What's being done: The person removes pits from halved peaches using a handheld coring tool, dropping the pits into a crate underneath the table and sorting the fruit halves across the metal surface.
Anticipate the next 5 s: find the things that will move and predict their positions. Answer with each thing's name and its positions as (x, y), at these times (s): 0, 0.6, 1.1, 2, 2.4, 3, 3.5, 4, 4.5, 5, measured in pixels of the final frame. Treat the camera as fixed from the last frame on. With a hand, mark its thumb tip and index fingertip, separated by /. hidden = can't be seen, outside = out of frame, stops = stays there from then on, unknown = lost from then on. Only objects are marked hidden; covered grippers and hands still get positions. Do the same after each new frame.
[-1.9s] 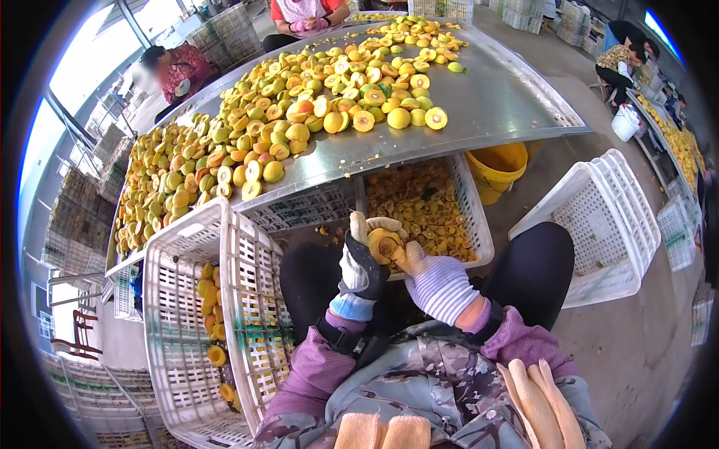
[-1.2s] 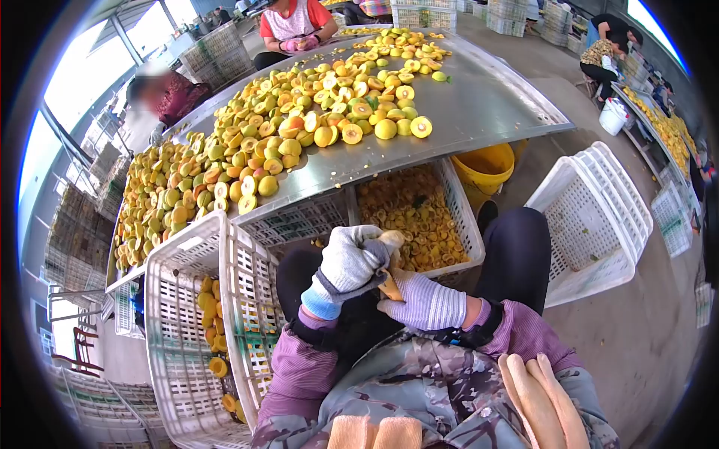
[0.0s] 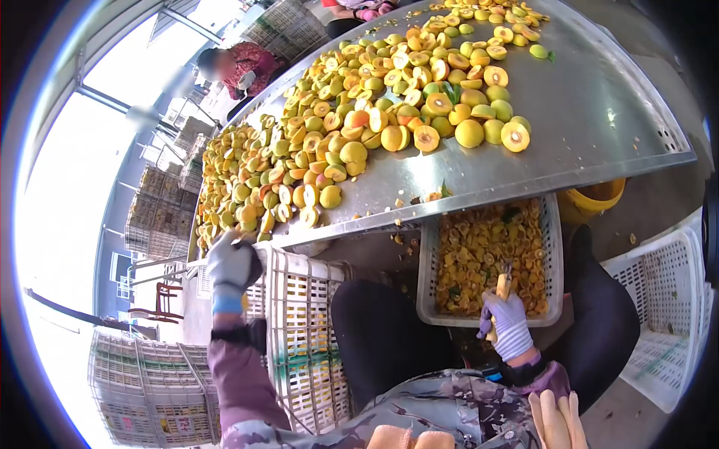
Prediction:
wooden-handled coring tool: (502, 288) (486, 289) (474, 299) (458, 329) (466, 331) (502, 300) (513, 289) (476, 298) (463, 311) (456, 321)
yellow peach half: hidden (351, 201) (453, 274) (466, 306) (479, 306) (328, 265) hidden hidden hidden hidden
yellow peach half: (330, 196) (330, 196) (330, 196) (330, 196) (330, 196) (330, 196) (332, 194) (370, 213) (452, 299) (457, 300)
left hand: (248, 242)/(246, 233) (356, 206)/(349, 195) (450, 261)/(462, 252) (468, 284)/(474, 297) (485, 281)/(489, 298) (319, 271)/(324, 246) (331, 197)/(322, 177) (366, 214)/(374, 200) (440, 300)/(466, 282) (447, 299)/(467, 285)
right hand: (487, 293)/(488, 303) (471, 296)/(482, 281) (474, 312)/(487, 295) (443, 348)/(447, 331) (447, 344)/(454, 344) (487, 300)/(488, 307) (496, 293)/(496, 298) (464, 310)/(479, 294) (463, 331)/(476, 314) (448, 338)/(461, 317)

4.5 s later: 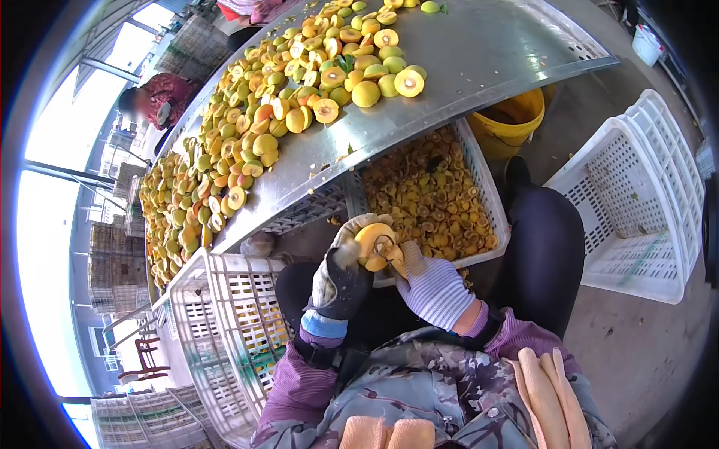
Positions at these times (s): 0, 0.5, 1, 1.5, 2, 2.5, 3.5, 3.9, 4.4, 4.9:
wooden-handled coring tool: (393, 255) (389, 268) (401, 277) (434, 240) (446, 224) (418, 222) (389, 267) (413, 245) (399, 255) (395, 259)
yellow peach half: (375, 245) (379, 243) (392, 247) (283, 227) hidden hidden hidden hidden hidden hidden
yellow peach half: hidden hidden hidden hidden hidden (284, 156) (377, 246) (375, 231) (376, 242) (383, 239)
left hand: (351, 240)/(379, 221) (352, 235)/(380, 223) (374, 224)/(396, 229) (269, 233)/(275, 209) (229, 175)/(219, 154) (282, 161)/(280, 151) (342, 238)/(368, 224) (356, 233)/(370, 226) (359, 228)/(362, 214) (359, 220)/(366, 221)
right hand: (400, 275)/(408, 254) (386, 287)/(393, 262) (388, 297)/(387, 279) (416, 243)/(419, 251) (431, 233)/(436, 241) (403, 236)/(412, 218) (387, 288)/(394, 267) (412, 261)/(423, 239) (406, 275)/(413, 250) (393, 279)/(402, 262)

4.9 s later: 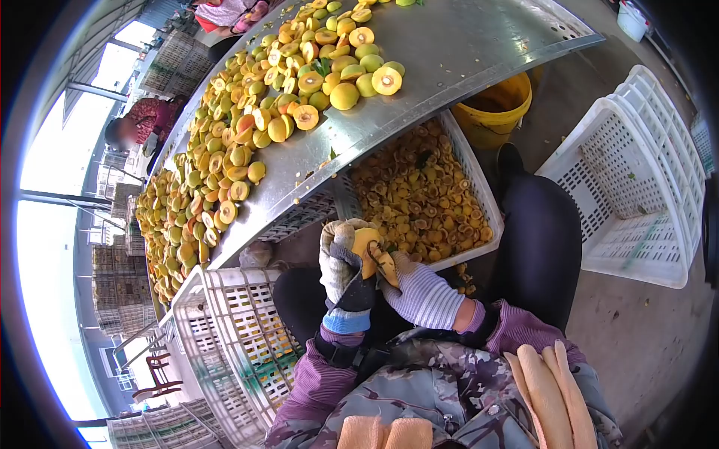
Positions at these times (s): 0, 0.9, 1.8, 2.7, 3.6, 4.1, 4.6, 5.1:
wooden-handled coring tool: (383, 264) (387, 277) (394, 274) (405, 269) (421, 235) (383, 253) (380, 260) (383, 279)
yellow peach half: (366, 247) (374, 252) (398, 246) (339, 246) hidden hidden hidden hidden
yellow peach half: (256, 172) (256, 172) (256, 172) (256, 172) (259, 167) (321, 211) (364, 251) (372, 253)
left hand: (340, 230)/(348, 229) (346, 234)/(376, 225) (403, 224)/(403, 236) (298, 231)/(332, 223) (259, 175)/(255, 154) (293, 201)/(326, 186) (363, 241)/(362, 232) (344, 230)/(371, 239)
right hand: (382, 285)/(391, 266) (380, 294)/(373, 273) (386, 298)/(382, 286) (390, 281)/(398, 287) (411, 253)/(416, 249) (385, 266)/(392, 245) (388, 279)/(396, 258) (383, 293)/(390, 267)

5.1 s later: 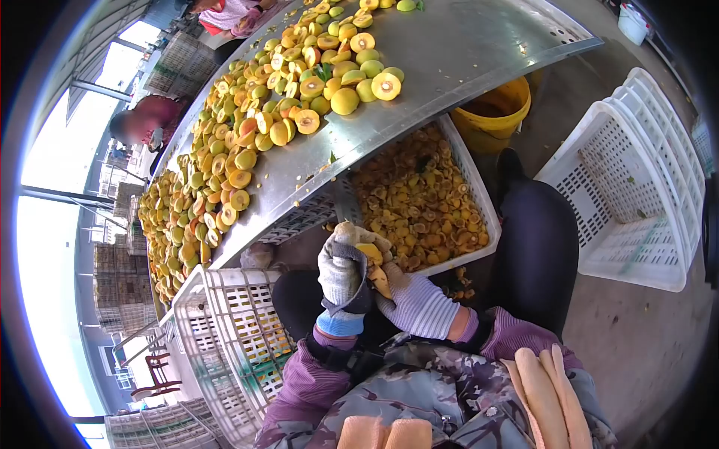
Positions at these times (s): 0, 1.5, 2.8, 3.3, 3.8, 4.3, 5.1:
wooden-handled coring tool: (380, 281) (411, 240) (389, 265) (384, 275) (403, 252) (391, 260) (390, 264)
greenish-yellow peach half: hidden hidden (363, 258) (361, 257) (370, 240) (372, 249) (378, 249)
left hand: (340, 231)/(367, 240) (210, 218)/(202, 205) (357, 237)/(381, 236) (333, 237)/(373, 243) (347, 234)/(371, 226) (347, 231)/(361, 216) (352, 218)/(387, 233)
right hand: (379, 294)/(387, 269) (404, 254)/(417, 235) (394, 279)/(403, 260) (376, 294)/(381, 270) (395, 268)/(408, 250) (391, 278)/(403, 262) (392, 283)/(402, 265)

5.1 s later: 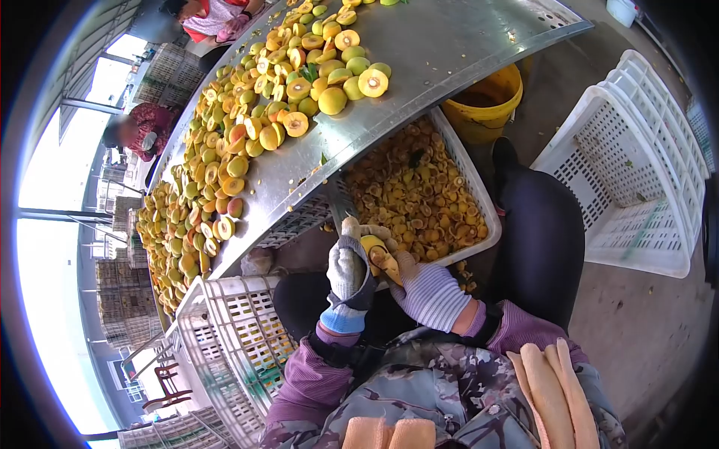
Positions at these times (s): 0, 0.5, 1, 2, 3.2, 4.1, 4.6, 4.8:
wooden-handled coring tool: (386, 265) (381, 283) (396, 285) (386, 263) (379, 258) (385, 285) (389, 268) (397, 248)
greenish-yellow peach half: (373, 251) (368, 260) (390, 240) hidden hidden hidden hidden hidden
orange-yellow peach half: hidden hidden hidden hidden (335, 242) (368, 257) (342, 231) hidden
left hand: (344, 222)/(382, 234) (338, 249)/(374, 245) (378, 221)/(394, 240) (170, 317)/(166, 312) (294, 225)/(342, 212) (350, 237)/(380, 247) (312, 216)/(340, 220) (183, 295)/(183, 288)
right hand: (390, 284)/(399, 265) (377, 297)/(381, 286) (376, 298)/(371, 285) (379, 271)/(384, 279) (374, 272)/(386, 253) (371, 306)/(369, 282) (378, 282)/(394, 302) (390, 255)/(392, 265)

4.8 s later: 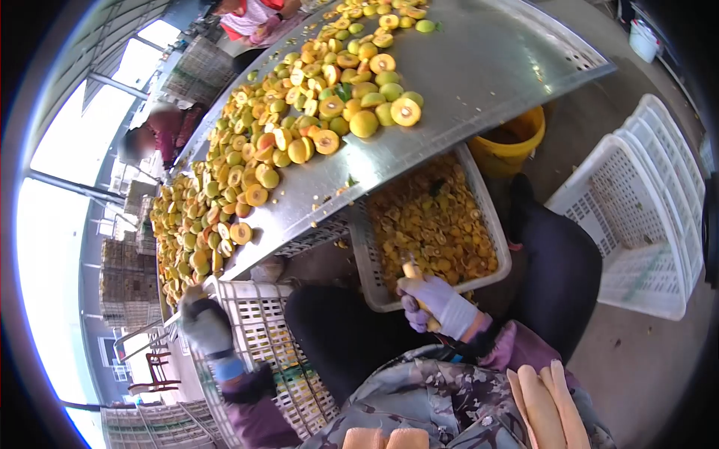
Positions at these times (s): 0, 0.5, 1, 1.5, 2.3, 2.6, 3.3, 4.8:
wooden-handled coring tool: (413, 275) (443, 255) (401, 274) (380, 297) (395, 286) (392, 289) (395, 313) (432, 260)
orange-yellow peach half: hidden (282, 134) (307, 215) (364, 291) (376, 276) (380, 276) (391, 284) hidden
yellow peach half: (256, 195) (256, 195) (256, 195) (256, 195) (256, 195) (256, 195) (256, 195) (305, 176)
left hand: (200, 294)/(201, 286) (287, 167)/(280, 141) (291, 206)/(311, 197) (328, 285)/(368, 267) (357, 267)/(367, 250) (386, 273)/(369, 251) (375, 267)/(401, 270) (306, 176)/(300, 164)
right hand: (407, 281)/(407, 290) (427, 264)/(431, 273) (394, 288)/(406, 273) (383, 312)/(394, 296) (392, 302)/(404, 285) (388, 306)/(402, 288) (378, 331)/(385, 336) (417, 269)/(423, 274)

